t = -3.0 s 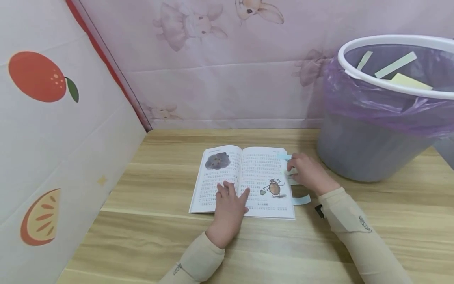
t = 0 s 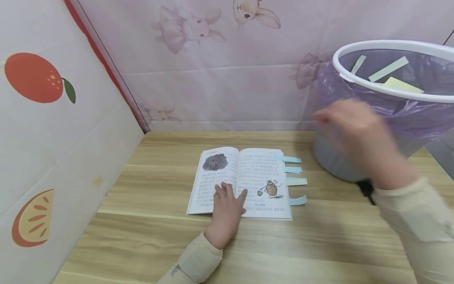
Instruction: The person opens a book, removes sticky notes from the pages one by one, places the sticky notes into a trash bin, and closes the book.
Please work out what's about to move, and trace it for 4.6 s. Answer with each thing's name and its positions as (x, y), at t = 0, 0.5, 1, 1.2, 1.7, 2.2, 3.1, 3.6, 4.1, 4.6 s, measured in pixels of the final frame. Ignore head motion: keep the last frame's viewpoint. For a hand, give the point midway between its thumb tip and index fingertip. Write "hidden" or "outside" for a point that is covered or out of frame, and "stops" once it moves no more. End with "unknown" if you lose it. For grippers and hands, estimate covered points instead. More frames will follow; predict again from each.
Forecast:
light blue sticky strip: (285, 158) (279, 157) (279, 158) (279, 158) (279, 156) (278, 138) (403, 72) hidden hidden hidden
right hand: (314, 119) (278, 158) (279, 158) (278, 156) (280, 153) (283, 136) (413, 71) (407, 72) (287, 156) (279, 166)

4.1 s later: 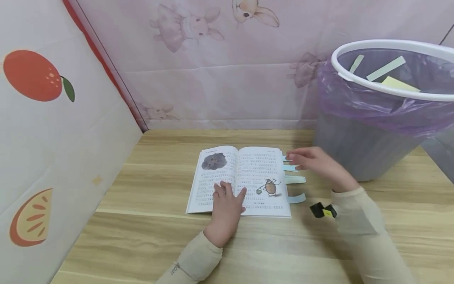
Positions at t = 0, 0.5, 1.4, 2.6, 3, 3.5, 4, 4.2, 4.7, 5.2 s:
right hand: (286, 155) (277, 165) (277, 167) (276, 180) (272, 173) (270, 201) (272, 201) (268, 200) (258, 176) (253, 167)

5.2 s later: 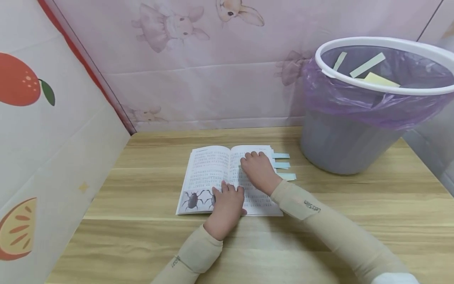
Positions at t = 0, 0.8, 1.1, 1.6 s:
pale green square sticky note: (245, 172) (255, 154) (259, 146) hidden
right hand: (244, 165) (259, 151) (265, 144) unknown

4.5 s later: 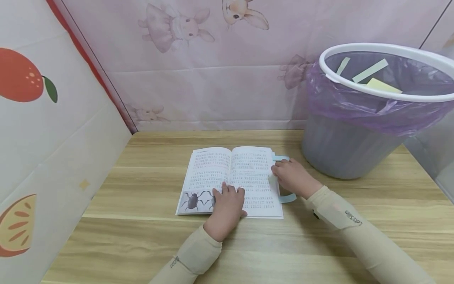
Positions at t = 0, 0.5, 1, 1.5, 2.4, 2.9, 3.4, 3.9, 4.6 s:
pale green sticky strip: (275, 177) (277, 142) (372, 71) hidden hidden hidden hidden hidden hidden
right hand: (274, 175) (284, 140) (380, 72) (337, 98) (270, 205) (278, 203) (278, 203) (275, 207) (280, 198)

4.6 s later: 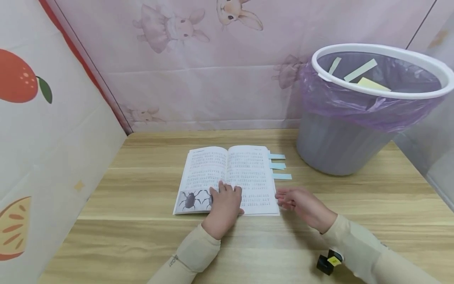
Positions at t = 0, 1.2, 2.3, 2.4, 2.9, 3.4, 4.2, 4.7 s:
green square sticky note: hidden hidden (254, 178) (254, 178) (254, 178) (257, 178) (251, 170) (257, 168)
left hand: (237, 202) (236, 202) (219, 172) (216, 176) (230, 200) stops
right hand: (276, 195) (265, 168) (237, 208) (237, 213) (237, 217) (251, 199) (257, 173) (265, 166)

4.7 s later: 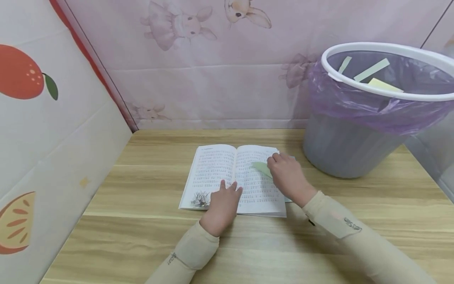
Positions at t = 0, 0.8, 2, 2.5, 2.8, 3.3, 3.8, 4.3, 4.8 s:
green square sticky note: (262, 169) (273, 156) (416, 72) hidden hidden hidden hidden hidden hidden
right hand: (270, 166) (281, 151) (431, 55) (422, 53) (306, 140) (277, 167) (278, 166) (278, 165) (280, 160)

